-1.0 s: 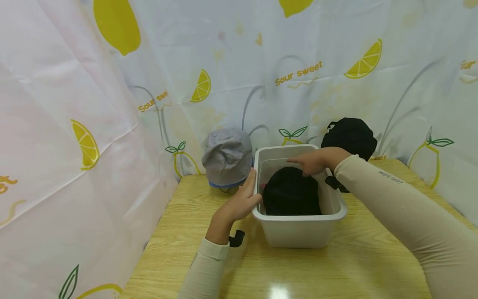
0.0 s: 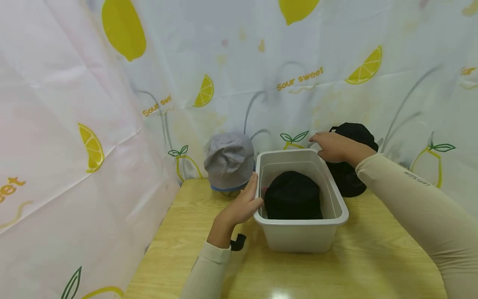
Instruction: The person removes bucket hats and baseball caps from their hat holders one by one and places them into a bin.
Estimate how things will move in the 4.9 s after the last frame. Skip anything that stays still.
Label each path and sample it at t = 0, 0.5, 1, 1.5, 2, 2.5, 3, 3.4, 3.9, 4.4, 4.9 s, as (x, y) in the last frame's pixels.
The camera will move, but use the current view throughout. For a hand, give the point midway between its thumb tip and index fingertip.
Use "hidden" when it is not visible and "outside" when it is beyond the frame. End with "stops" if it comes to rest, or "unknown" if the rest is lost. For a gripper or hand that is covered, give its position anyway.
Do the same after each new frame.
right hand: (310, 147) (326, 138) (337, 136) (344, 134) (345, 132) (344, 132) (346, 130) (354, 131) (360, 133) (364, 136) (365, 129)

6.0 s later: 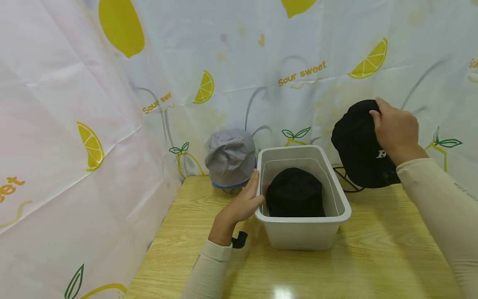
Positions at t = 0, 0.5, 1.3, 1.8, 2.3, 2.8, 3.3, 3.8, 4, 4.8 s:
black baseball cap with white letter R: (361, 145) (361, 142) (360, 135) (353, 132) (340, 132) (328, 135) (316, 139) (307, 144) (303, 145) (289, 151)
right hand: (372, 104) (370, 101) (370, 88) (362, 84) (347, 84) (333, 87) (318, 92) (306, 97) (302, 97) (287, 104)

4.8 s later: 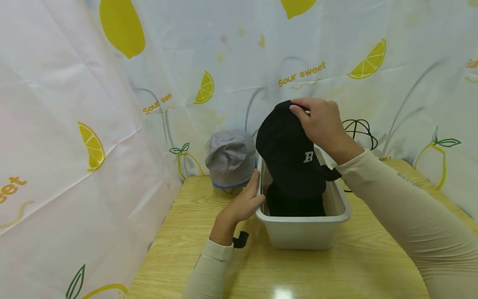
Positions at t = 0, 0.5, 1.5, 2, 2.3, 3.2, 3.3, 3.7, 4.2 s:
black baseball cap with white letter R: (289, 151) (289, 162) (293, 175) (293, 181) (293, 184) (293, 192) (293, 192) (293, 194) (293, 196)
right hand: (287, 104) (284, 117) (287, 138) (286, 146) (285, 151) (283, 170) (282, 171) (281, 176) (283, 185)

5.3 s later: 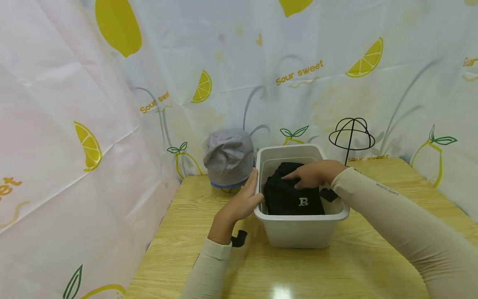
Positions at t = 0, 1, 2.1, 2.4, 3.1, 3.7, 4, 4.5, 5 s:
left hand: (255, 181) (255, 180) (255, 180) (256, 180) (255, 180) (256, 177) (248, 168) (237, 153) (223, 141)
right hand: (283, 186) (294, 165) (319, 162) (319, 165) (322, 171) stops

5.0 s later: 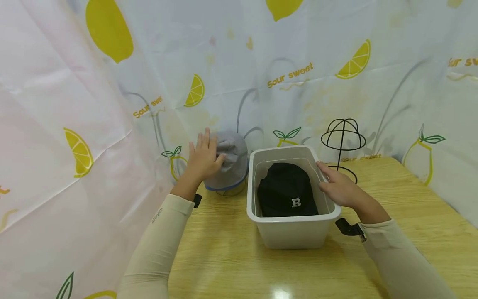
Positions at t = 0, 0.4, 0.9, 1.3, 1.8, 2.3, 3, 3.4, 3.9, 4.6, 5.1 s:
gray bucket hat: (226, 159) (226, 159) (224, 160) (224, 160) (224, 159) (222, 160) (217, 151) (217, 143) (222, 140) (240, 139) (258, 145)
left hand: (216, 144) (213, 137) (213, 139) (212, 141) (210, 145) (208, 135) (202, 119) (200, 109) (207, 103) (226, 98) (244, 103)

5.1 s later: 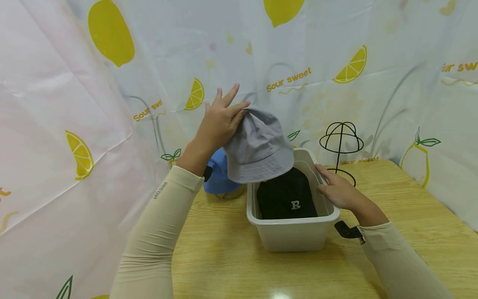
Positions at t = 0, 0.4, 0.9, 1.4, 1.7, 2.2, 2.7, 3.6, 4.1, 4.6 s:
gray bucket hat: (258, 146) (267, 153) (279, 158) (282, 166) (282, 169) (284, 177) (285, 185) (285, 191) stops
left hand: (244, 106) (256, 112) (268, 117) (269, 127) (268, 132) (271, 141) (273, 153) (280, 167) (284, 176) (283, 184)

